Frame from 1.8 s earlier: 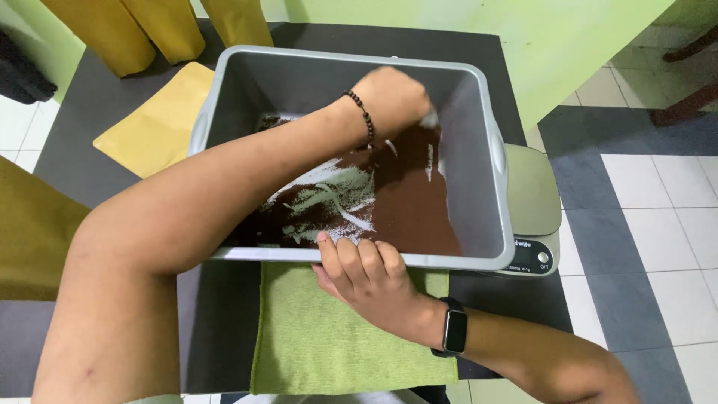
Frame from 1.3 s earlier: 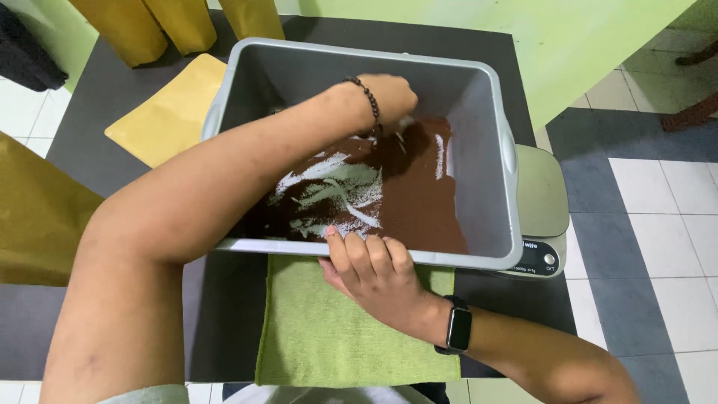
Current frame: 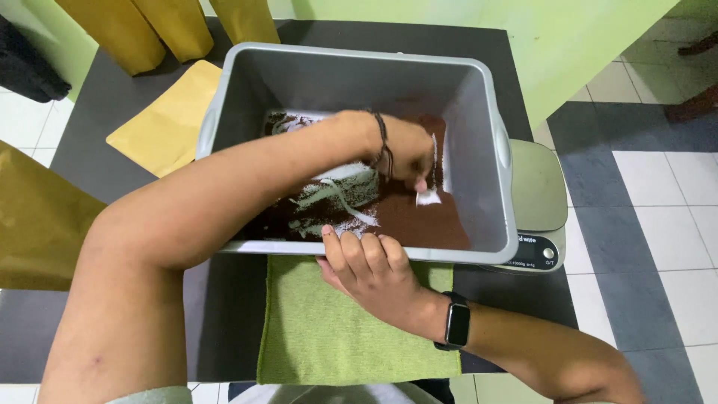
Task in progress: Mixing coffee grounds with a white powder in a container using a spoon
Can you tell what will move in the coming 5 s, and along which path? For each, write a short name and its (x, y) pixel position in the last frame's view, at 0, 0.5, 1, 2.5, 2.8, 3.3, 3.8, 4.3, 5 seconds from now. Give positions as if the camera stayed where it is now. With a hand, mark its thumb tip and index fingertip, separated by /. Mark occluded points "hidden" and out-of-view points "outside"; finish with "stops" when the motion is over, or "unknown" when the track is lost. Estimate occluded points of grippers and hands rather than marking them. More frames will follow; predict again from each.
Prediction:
white plastic spoon: (426, 194) (431, 181) (434, 170) (439, 134) (436, 144) (432, 159) (442, 129) (440, 190) (437, 185)
left hand: (427, 195)/(408, 189) (447, 212)/(432, 205) (425, 149)/(413, 145) (417, 127)/(409, 132) (392, 139)/(396, 136) (423, 140)/(408, 148) (411, 126)/(405, 142) (425, 194)/(409, 186) (424, 178)/(416, 174)

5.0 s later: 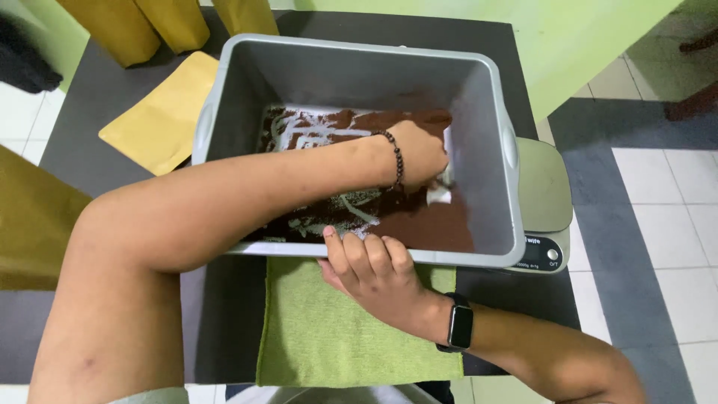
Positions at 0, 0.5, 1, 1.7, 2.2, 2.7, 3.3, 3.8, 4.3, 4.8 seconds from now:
white plastic spoon: (441, 185) (425, 106) (431, 99) (441, 89) (438, 129) (444, 108) (457, 94) (452, 120) (442, 141) (449, 130)
left hand: (428, 178)/(420, 173) (404, 91)/(395, 87) (387, 130)/(384, 130) (408, 121)/(409, 102) (414, 144)/(404, 147) (422, 124)/(421, 123) (435, 131)/(431, 128) (436, 139)/(431, 138) (431, 158)/(426, 152) (436, 138)/(429, 138)
right hand: (321, 258)/(330, 231) (321, 258)/(330, 231) (330, 265)/(331, 232) (334, 268)/(338, 234) (332, 266)/(338, 231) (327, 272)/(333, 235) (319, 275)/(328, 231) (319, 282)/(325, 231) (324, 276)/(332, 229) (316, 333)/(321, 265)

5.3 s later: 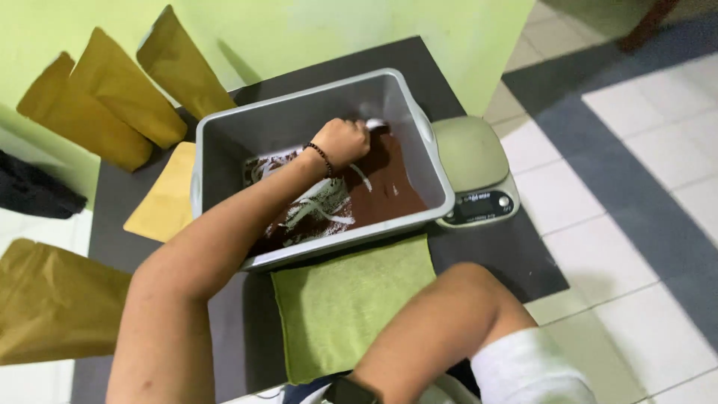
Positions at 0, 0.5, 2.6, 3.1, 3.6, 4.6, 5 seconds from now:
white plastic spoon: (374, 123) (380, 110) (360, 120) (350, 131) (344, 131) (336, 139) (311, 124)
left hand: (355, 134)/(359, 122) (355, 135)/(362, 118) (338, 146)/(340, 132) (330, 152)/(331, 143) (324, 150)/(326, 143) (317, 161)/(315, 160) (296, 145)/(292, 154)

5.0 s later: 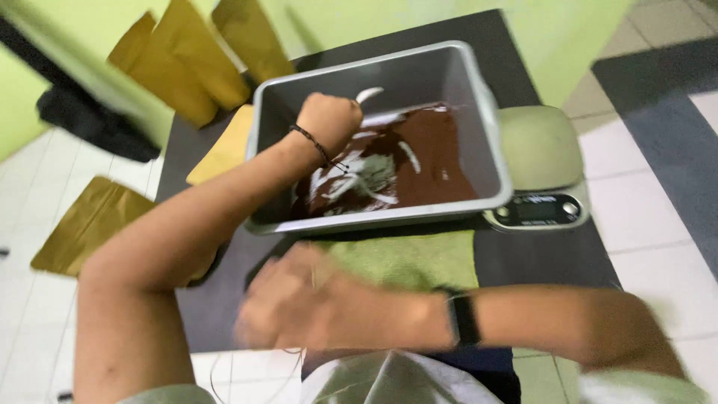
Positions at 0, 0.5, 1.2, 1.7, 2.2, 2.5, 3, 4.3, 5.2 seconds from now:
white plastic spoon: (367, 95) hidden hidden hidden (393, 195) (416, 188) (444, 151) hidden hidden
left hand: (348, 116)/(343, 125) (334, 142)/(327, 147) (333, 150)/(325, 151) (339, 188)/(324, 182) (382, 190)/(363, 187) (391, 187)/(381, 186) (433, 143)/(427, 126) (324, 359)/(320, 315) (366, 359)/(341, 321)
right hand: (266, 323)/(246, 320) (341, 251)/(316, 224) (349, 248)/(330, 216) (355, 241)/(337, 213) (353, 245)/(335, 216) (355, 248)/(338, 218) (350, 245)/(334, 215) (414, 310)/(414, 266) (414, 311)/(415, 267)

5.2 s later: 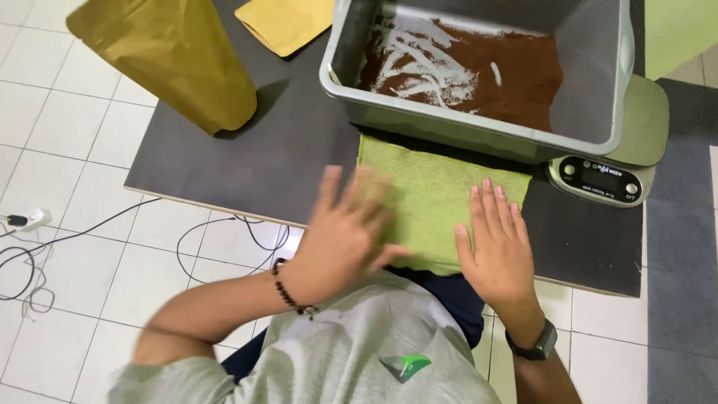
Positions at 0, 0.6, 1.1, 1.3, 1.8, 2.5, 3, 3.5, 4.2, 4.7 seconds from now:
white plastic spoon: hidden hidden hidden hidden hidden hidden (351, 98) (506, 131) (548, 66) (556, 59)
left hand: (412, 253)/(394, 212) (295, 155)/(383, 185) (306, 252)/(306, 228) (290, 229)/(292, 222) (310, 275)/(282, 287) (361, 53)/(346, 50) (363, 80)/(364, 67) (483, 117)/(478, 111) (542, 43)/(546, 30) (552, 35)/(541, 30)
right hand: (459, 228)/(473, 189) (457, 230)/(473, 189) (458, 270)/(475, 233) (494, 271)/(519, 238) (445, 190)/(464, 127) (416, 143)/(434, 87) (413, 139)/(429, 89) (419, 140)/(432, 93) (420, 136)/(433, 90) (419, 134)/(431, 87)

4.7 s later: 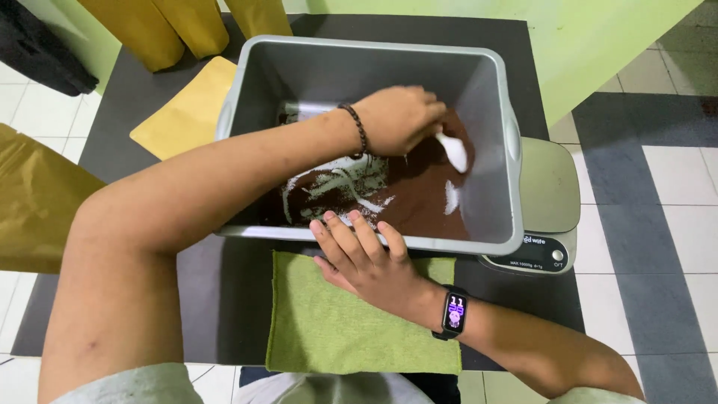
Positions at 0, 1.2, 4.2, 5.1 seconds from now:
white plastic spoon: (453, 150) (445, 120) (439, 118) (441, 139)
left hand: (442, 131)/(433, 123) (428, 96)/(429, 93) (414, 101)/(415, 112) (428, 120)/(424, 126)

